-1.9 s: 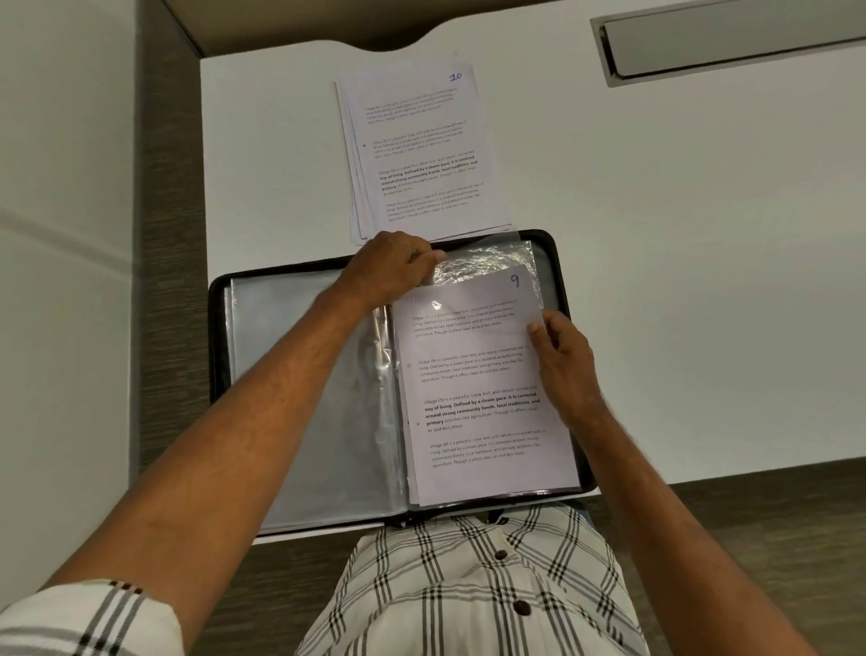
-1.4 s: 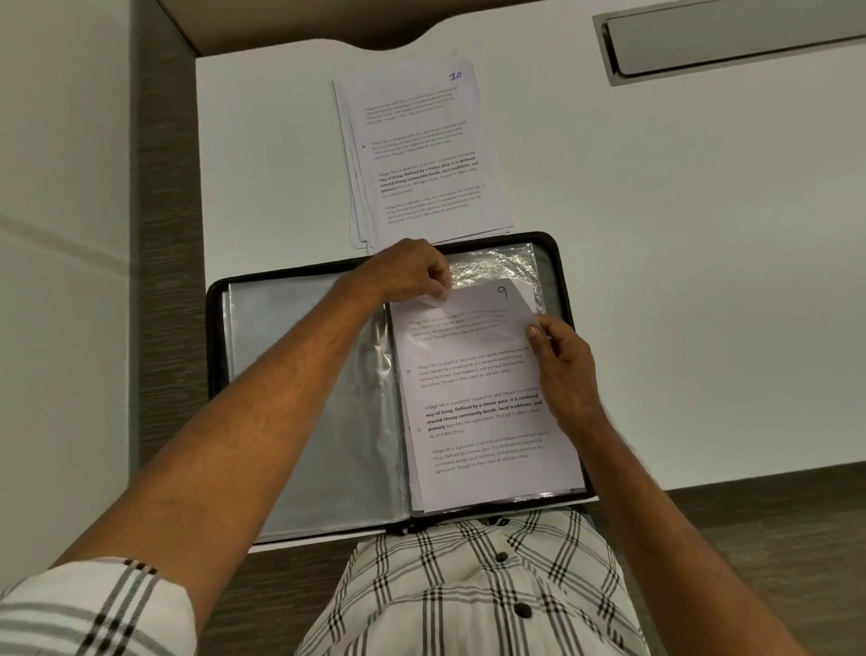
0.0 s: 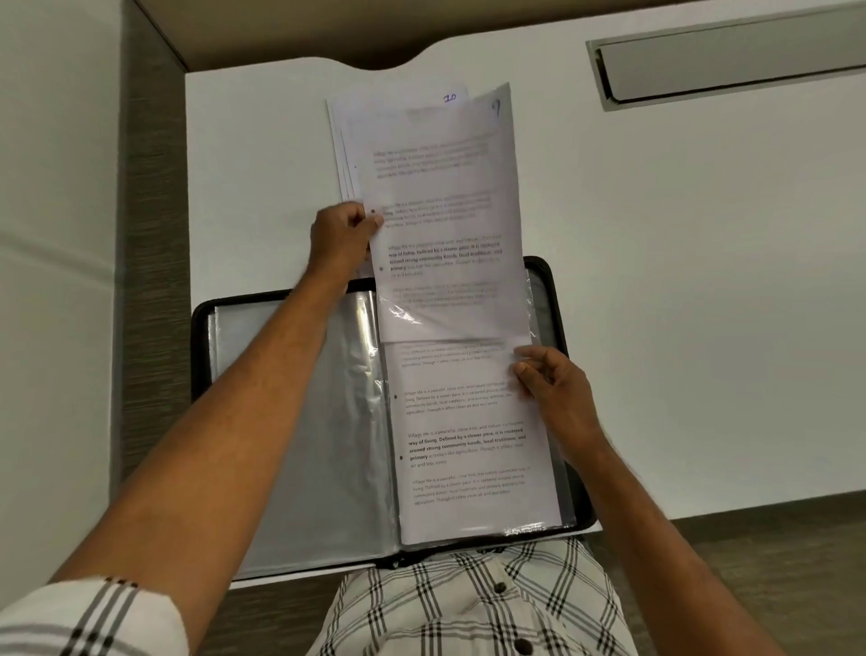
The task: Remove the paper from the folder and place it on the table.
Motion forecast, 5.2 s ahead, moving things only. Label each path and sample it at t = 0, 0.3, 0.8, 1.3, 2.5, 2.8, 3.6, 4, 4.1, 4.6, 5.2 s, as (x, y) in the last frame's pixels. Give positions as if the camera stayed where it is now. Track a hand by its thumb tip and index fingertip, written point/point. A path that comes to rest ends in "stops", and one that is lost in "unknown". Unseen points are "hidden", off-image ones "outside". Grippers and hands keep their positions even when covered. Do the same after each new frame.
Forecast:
printed sheet numbered 9: (444, 223) (419, 163) (417, 172) stops
printed sheet numbered 8: (474, 436) (474, 436) (474, 436) (474, 436) (474, 436) (474, 436) (474, 436) (474, 436) (474, 436) (469, 418) (461, 376)
clear plastic sleeve: (471, 422) (468, 407) (470, 403) (427, 421) (313, 428) stops
left hand: (378, 216)/(372, 230) (359, 157)/(349, 171) (371, 230)/(360, 213) (370, 409)/(370, 392) (292, 412)/(239, 378) (419, 410)/(404, 365) (421, 303)/(414, 286) (425, 294)/(424, 297) (425, 293)/(424, 296) (423, 277)/(429, 292) (433, 270)/(430, 271)
right hand: (520, 367)/(515, 358) (520, 366)/(516, 356) (519, 363)/(514, 359) (423, 395)/(404, 411) (507, 396)/(524, 365) (520, 388)/(550, 359) (525, 372)/(521, 373) (532, 369)/(527, 368) (534, 367)/(528, 367) (540, 363)/(525, 360) (537, 363)/(527, 355)

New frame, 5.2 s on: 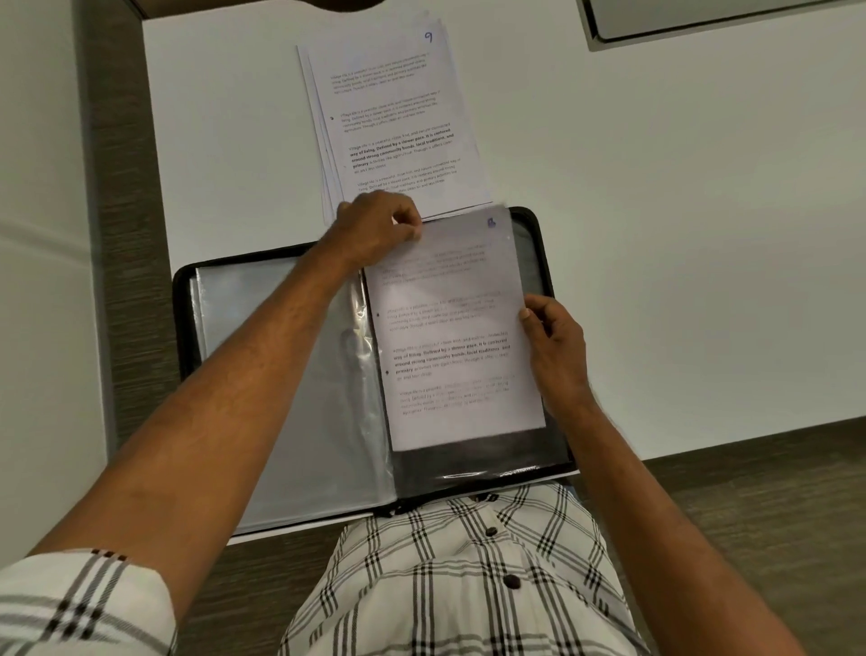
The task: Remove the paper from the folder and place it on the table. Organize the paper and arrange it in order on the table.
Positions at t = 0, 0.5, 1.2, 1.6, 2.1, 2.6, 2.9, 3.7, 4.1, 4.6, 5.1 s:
printed sheet numbered 8: (451, 329) (420, 229) (404, 162) (408, 139) (400, 130) stops
bunch of clear plastic sleeves: (298, 395) (298, 395) (298, 395) (298, 395) (298, 395) (298, 395) (298, 395) (314, 403) (393, 391) (461, 367) (462, 373)
left hand: (418, 222)/(415, 223) (370, 119)/(368, 106) (348, 133)/(347, 147) (344, 110)/(333, 131) (342, 116)/(317, 118) (316, 288)/(281, 259) (283, 381)/(217, 366) (251, 406)/(266, 394) (390, 387)/(386, 363) (506, 392)/(482, 364) (448, 391)/(435, 364)
right hand: (526, 311)/(516, 304) (516, 317)/(510, 315) (517, 321)/(511, 312) (517, 319)/(511, 311) (516, 320)/(509, 313) (512, 322)/(513, 310) (501, 342)/(506, 323) (507, 355)/(506, 340) (515, 358)/(509, 349) (554, 357)/(539, 362) (518, 376)/(522, 342)

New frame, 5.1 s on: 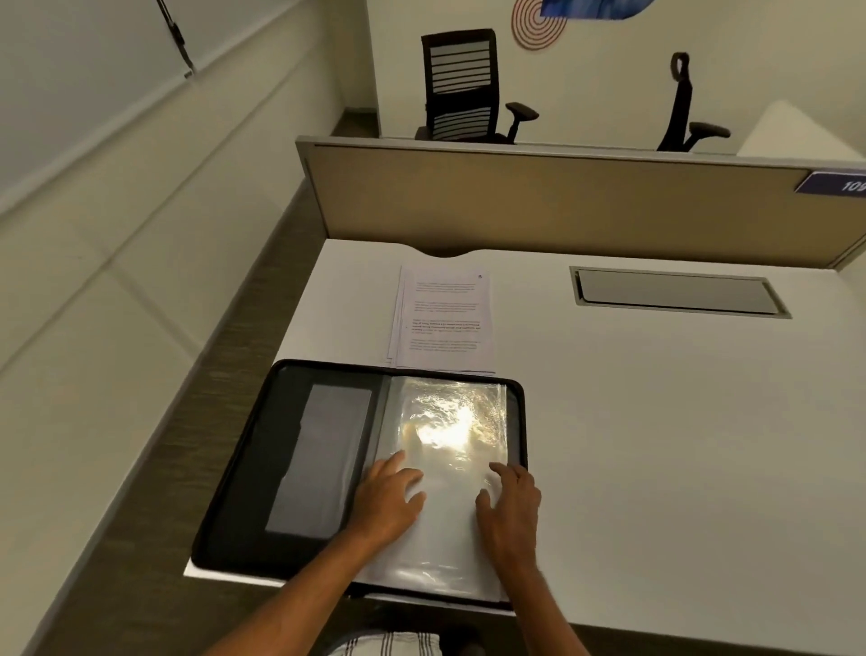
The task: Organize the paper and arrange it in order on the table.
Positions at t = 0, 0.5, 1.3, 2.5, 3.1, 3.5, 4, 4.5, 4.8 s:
stack of printed sheets: (444, 318) (444, 318) (443, 317) (438, 318) (420, 368) (449, 421) (457, 431) (432, 408) (430, 399)
left hand: (425, 487)/(422, 467) (393, 383)/(395, 375) (409, 325)/(399, 332) (391, 339)/(398, 326) (377, 376)/(383, 360) (408, 421)/(414, 396) (412, 427)/(421, 405) (390, 380)/(396, 374) (382, 382)/(388, 373)
right hand: (483, 498)/(492, 471) (459, 408)/(469, 389) (457, 351)/(486, 339) (471, 332)/(475, 336) (463, 394)/(464, 383) (482, 431)/(493, 412) (480, 444)/(492, 425) (494, 411)/(481, 421) (489, 401)/(480, 409)

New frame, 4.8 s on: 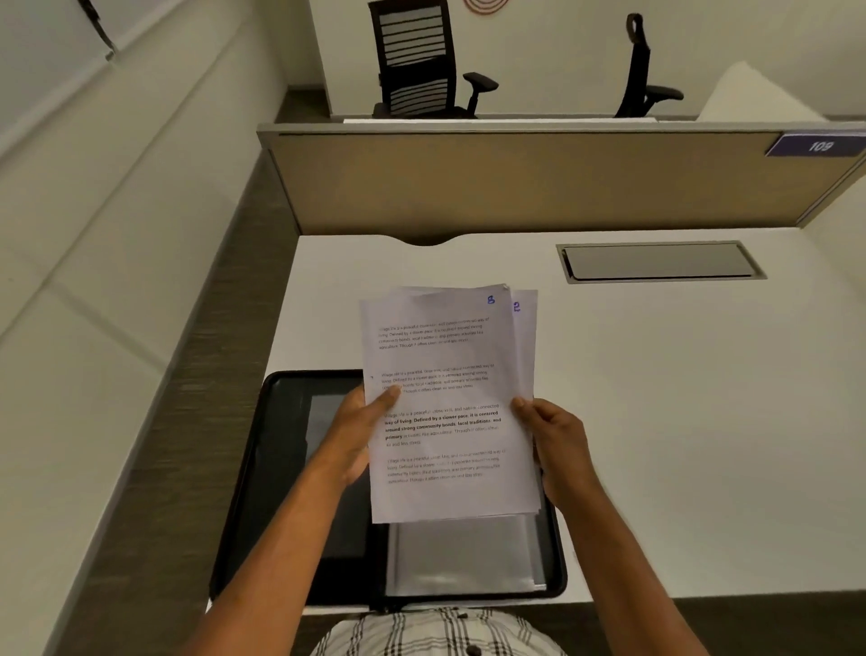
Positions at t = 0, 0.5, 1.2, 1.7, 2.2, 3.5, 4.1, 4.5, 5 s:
stack of printed sheets: (448, 403) (428, 405) (415, 412) (400, 409) (390, 416) (368, 428) (381, 448) (404, 464) (427, 481)
left hand: (399, 393)/(402, 382) (374, 398)/(384, 387) (359, 403)/(374, 385) (348, 404)/(360, 385) (342, 413)/(354, 392) (320, 423)/(334, 404) (332, 443)/(343, 421) (352, 464)/(355, 437) (371, 483)/(376, 457)
right hand: (514, 401)/(505, 410) (513, 398)/(502, 407) (487, 402)/(481, 410) (489, 392)/(507, 379) (462, 395)/(466, 406) (460, 384)/(465, 392) (457, 403)/(444, 410) (477, 413)/(490, 428) (514, 420)/(502, 409)

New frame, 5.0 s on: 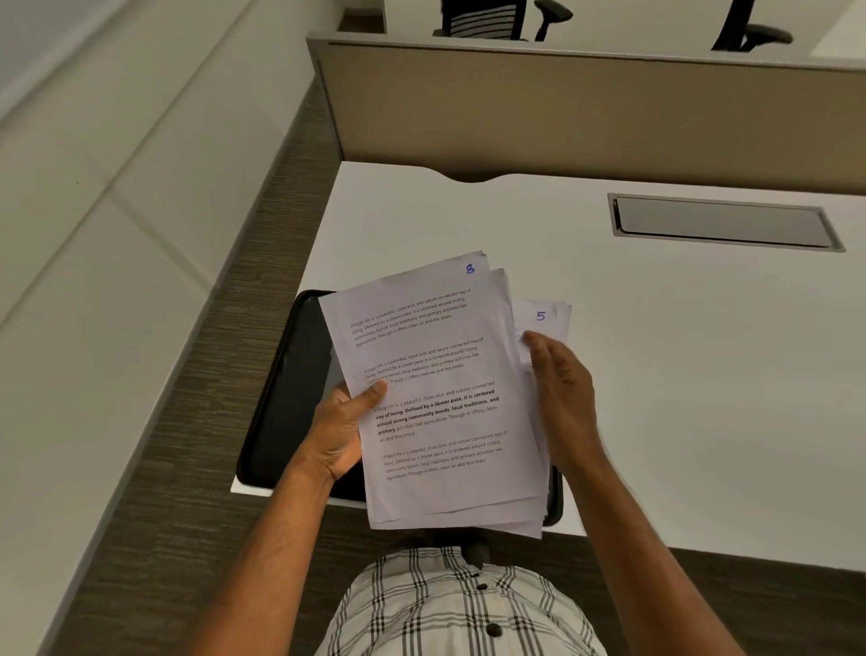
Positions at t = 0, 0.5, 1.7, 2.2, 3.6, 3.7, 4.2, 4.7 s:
stack of printed sheets: (438, 395) (458, 405) (452, 393) (441, 363) (341, 298) (338, 303) (327, 309) (344, 353)
printed sheet numbered 1: hidden hidden (548, 327) (529, 294) (451, 253) (450, 252) (436, 231) (435, 229)
left hand: (386, 390)/(393, 369) (409, 401)/(412, 381) (406, 393)/(411, 370) (397, 357)/(401, 340) (308, 289)/(312, 281) (305, 296)/(305, 282) (293, 307)/(296, 299) (315, 341)/(323, 333)
right hand: (532, 347)/(522, 336) (544, 355)/(556, 380) (554, 348)/(565, 367) (529, 305)/(538, 303) (443, 265)/(466, 256) (439, 263)/(462, 252) (426, 247)/(450, 233) (424, 248)/(451, 237)

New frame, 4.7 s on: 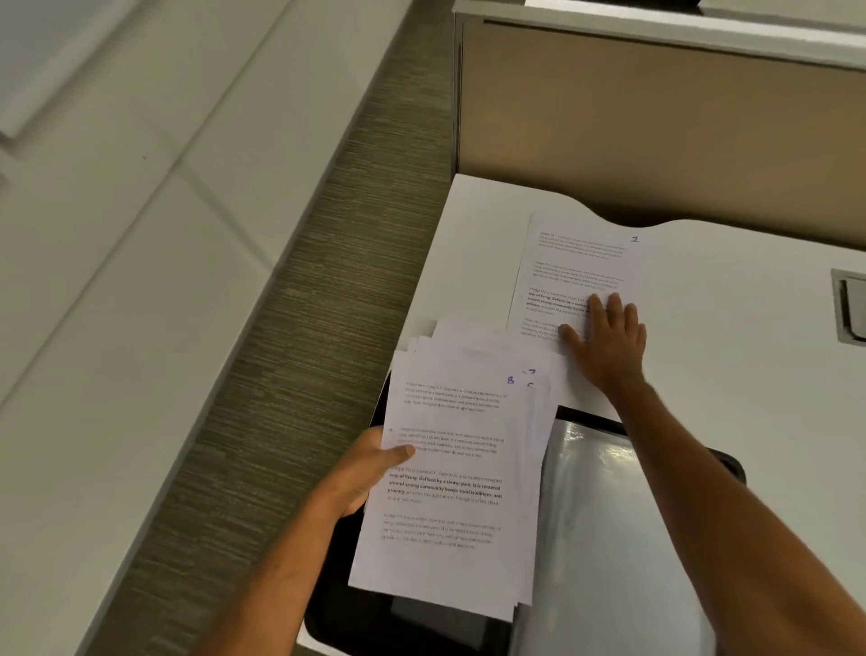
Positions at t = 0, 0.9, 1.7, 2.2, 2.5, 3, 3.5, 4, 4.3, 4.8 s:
stack of printed sheets: (451, 476) (472, 488) (468, 490) (479, 490) (507, 513) (545, 567) (550, 588) (504, 497) (499, 441) (489, 417)
printed sheet numbered 1: (575, 292) (513, 268) (497, 257) stops
printed sheet numbered 2: hidden hidden hidden hidden hidden (755, 553) (757, 580) (682, 366) (635, 326) (622, 291)
left hand: (414, 453)/(424, 439) (435, 461)/(444, 449) (432, 461)/(442, 448) (429, 475)/(441, 459) (452, 497)/(462, 476) (481, 558)/(487, 526) (489, 582)/(495, 545) (452, 471)/(459, 454) (450, 417)/(458, 404) (443, 391)/(449, 380)
right hand: (565, 327)/(595, 306) (503, 314)/(535, 288) (495, 304)/(525, 281) (607, 430)/(587, 421) (608, 515)/(580, 515) (677, 584)/(673, 576) (736, 575)/(736, 561) (742, 380)/(752, 378) (659, 352)/(698, 333) (603, 341)/(634, 313)

